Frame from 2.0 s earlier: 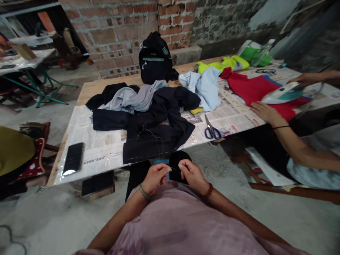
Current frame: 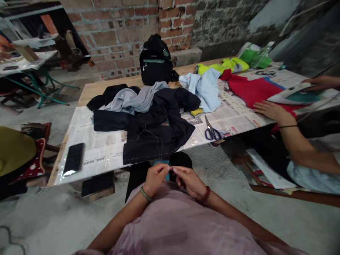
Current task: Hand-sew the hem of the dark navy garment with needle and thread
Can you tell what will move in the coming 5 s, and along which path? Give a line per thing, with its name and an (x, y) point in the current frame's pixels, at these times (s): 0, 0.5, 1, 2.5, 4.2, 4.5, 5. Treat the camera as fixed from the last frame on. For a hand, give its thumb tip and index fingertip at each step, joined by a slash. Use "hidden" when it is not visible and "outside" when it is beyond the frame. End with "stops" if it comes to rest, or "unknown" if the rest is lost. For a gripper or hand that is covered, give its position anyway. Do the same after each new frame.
sewing needle with white thread: (169, 166) (169, 166) (167, 163) (170, 172) (168, 166) (162, 169) (165, 169)
left hand: (170, 167)/(172, 170) (171, 171)/(175, 174) (160, 168)/(164, 163) (170, 177)/(171, 176) (138, 196)/(139, 202) (155, 163)/(160, 170) (165, 171)/(167, 177)
right hand: (173, 169)/(170, 171) (172, 167)/(171, 168) (173, 175)/(171, 179) (173, 176)/(174, 179) (170, 166)/(171, 167) (166, 169)/(167, 170) (168, 169)/(168, 171)

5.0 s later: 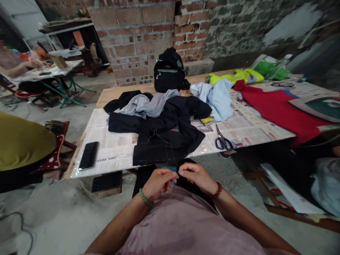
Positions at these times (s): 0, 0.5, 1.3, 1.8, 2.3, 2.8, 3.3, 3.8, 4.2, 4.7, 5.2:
sewing needle with white thread: (177, 171) (173, 164) (173, 168) (174, 170) (174, 171) (174, 171) (174, 171) (173, 171) (172, 167) (156, 159) (128, 145)
left hand: (177, 172)/(178, 179) (170, 163)/(171, 164) (170, 170)/(173, 171) (172, 173)/(171, 174) (171, 174)/(174, 175) (172, 173)/(171, 176) (174, 174)/(171, 177) (171, 173)/(169, 175) (167, 172)/(164, 172) (139, 162)/(137, 159) (56, 153)/(51, 146)
right hand: (180, 172)/(180, 174) (175, 167)/(175, 170) (176, 170)/(176, 173) (175, 172)/(176, 174) (176, 171)/(176, 174) (176, 172)/(177, 174) (174, 173)/(175, 176) (175, 171)/(177, 174) (178, 167)/(179, 169) (173, 155)/(173, 156) (152, 143)/(149, 134)

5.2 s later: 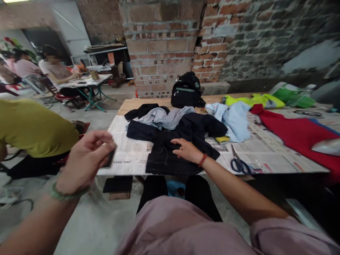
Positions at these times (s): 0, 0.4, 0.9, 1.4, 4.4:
sewing needle with white thread: (157, 149) (173, 136) (186, 147) (202, 145) (207, 155)
left hand: (116, 145)/(113, 139) (178, 131)/(183, 123) (187, 142)/(185, 134) (203, 154)/(204, 152) (158, 179)/(161, 179)
right hand: (173, 151)/(170, 143) (183, 137)/(171, 122) (187, 147)/(185, 148) (209, 133)/(205, 133) (298, 98)/(299, 103)

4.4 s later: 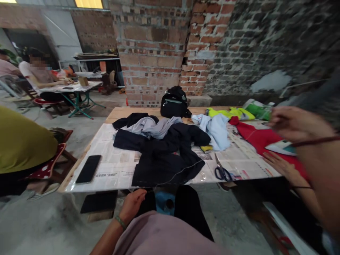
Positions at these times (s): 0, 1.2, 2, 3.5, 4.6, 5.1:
sewing needle with white thread: (191, 166) (176, 182) (177, 183) (176, 186) (173, 184) (173, 186)
left hand: (144, 194)/(148, 193) (180, 187)/(178, 190) (176, 185)/(179, 184) (173, 193)/(177, 187) (171, 187)/(173, 185) (170, 190)/(172, 191)
right hand: (259, 117)/(259, 121) (180, 170)/(178, 170) (178, 186)/(176, 182) (179, 192)/(176, 194) (176, 190)/(174, 193) (176, 193)/(174, 195)

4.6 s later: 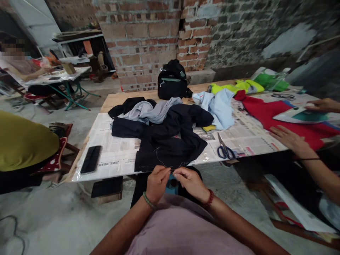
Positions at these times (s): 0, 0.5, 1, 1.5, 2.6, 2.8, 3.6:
sewing needle with white thread: (172, 169) (172, 171) (173, 173) (173, 174) (173, 173) (173, 173) (153, 176)
left hand: (169, 172)/(172, 170) (169, 175)/(171, 176) (172, 178)/(171, 180) (173, 180)/(172, 182) (169, 179)/(168, 175) (170, 180)/(168, 176) (147, 192)/(152, 181)
right hand: (175, 175)/(173, 178) (175, 177)/(173, 179) (176, 177)/(175, 180) (175, 178)/(174, 181) (180, 173)/(180, 177) (180, 173)/(179, 177) (157, 181)/(149, 170)

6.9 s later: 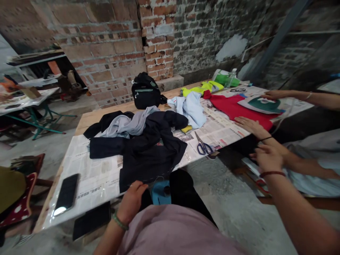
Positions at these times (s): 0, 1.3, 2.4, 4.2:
sewing needle with white thread: (197, 166) (188, 128) hidden hidden
left hand: (141, 190)/(150, 187) (127, 166)/(127, 164) (125, 173)/(122, 165) (104, 158)/(105, 157)

